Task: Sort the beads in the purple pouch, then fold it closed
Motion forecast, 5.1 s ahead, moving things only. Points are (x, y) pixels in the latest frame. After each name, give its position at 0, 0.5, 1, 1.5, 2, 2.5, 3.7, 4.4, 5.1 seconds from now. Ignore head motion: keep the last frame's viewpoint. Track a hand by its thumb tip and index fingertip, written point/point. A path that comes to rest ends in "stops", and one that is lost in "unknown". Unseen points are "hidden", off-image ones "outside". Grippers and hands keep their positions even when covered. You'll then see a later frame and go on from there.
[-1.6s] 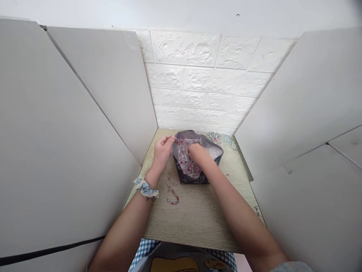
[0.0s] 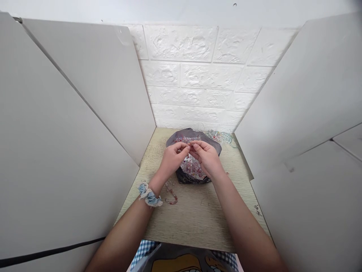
right hand: (194, 145)/(192, 144) (192, 146)/(190, 146) (191, 147)/(188, 145) (192, 149)/(188, 147) (193, 149)/(191, 152) (195, 148)/(192, 150) (194, 147)/(193, 150) (195, 145)/(192, 146) (193, 147)/(191, 146)

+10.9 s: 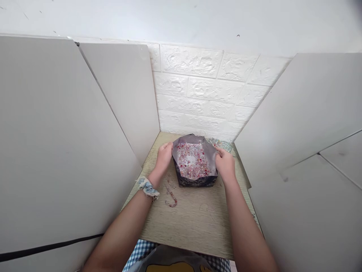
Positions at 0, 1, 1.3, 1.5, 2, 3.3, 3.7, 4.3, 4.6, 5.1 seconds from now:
left hand: (173, 143)/(172, 150) (184, 152)/(178, 157) (185, 151)/(179, 158) (185, 148)/(179, 157) unknown
right hand: (218, 155)/(215, 148) (211, 155)/(206, 148) (210, 155)/(206, 148) (211, 152)/(211, 145) (201, 142)/(200, 139) (180, 171)/(183, 178) (179, 168)/(179, 173) (200, 146)/(197, 143) (213, 152)/(215, 152) (215, 147)/(214, 149)

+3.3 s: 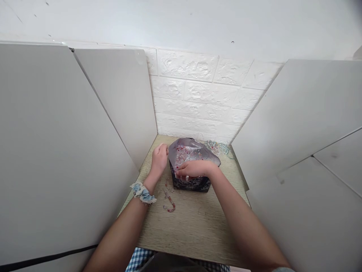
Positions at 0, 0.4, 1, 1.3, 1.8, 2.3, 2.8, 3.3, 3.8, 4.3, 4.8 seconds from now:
purple pouch of beads: (192, 164) (192, 164) (192, 165) (192, 165) (190, 159) (190, 158) (189, 158) (188, 158) (187, 159) stops
right hand: (178, 175)/(181, 182) (177, 172)/(177, 177) (197, 149)/(195, 146) (211, 155)/(213, 155) (213, 150)/(212, 152) (205, 157)/(205, 163) (195, 164)/(199, 171) (202, 143)/(202, 144) (191, 149)/(196, 143) (186, 154)/(191, 147) (188, 151)/(189, 149)

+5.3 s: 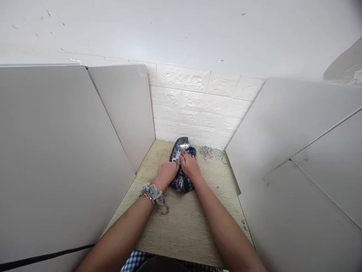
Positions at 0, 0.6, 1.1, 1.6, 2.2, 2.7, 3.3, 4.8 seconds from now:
left hand: (180, 164)/(174, 169) (176, 165)/(174, 168) (175, 162)/(174, 168) (164, 153)/(163, 156) (171, 155)/(172, 160) (174, 156)/(178, 159) (173, 159)/(174, 163) (173, 157)/(171, 164)
right hand: (181, 156)/(182, 152) (176, 160)/(174, 155) (180, 156)/(177, 154) (190, 147)/(188, 152) (186, 163)/(183, 166) (184, 168)/(181, 169) (184, 168)/(181, 168) (188, 157)/(184, 157)

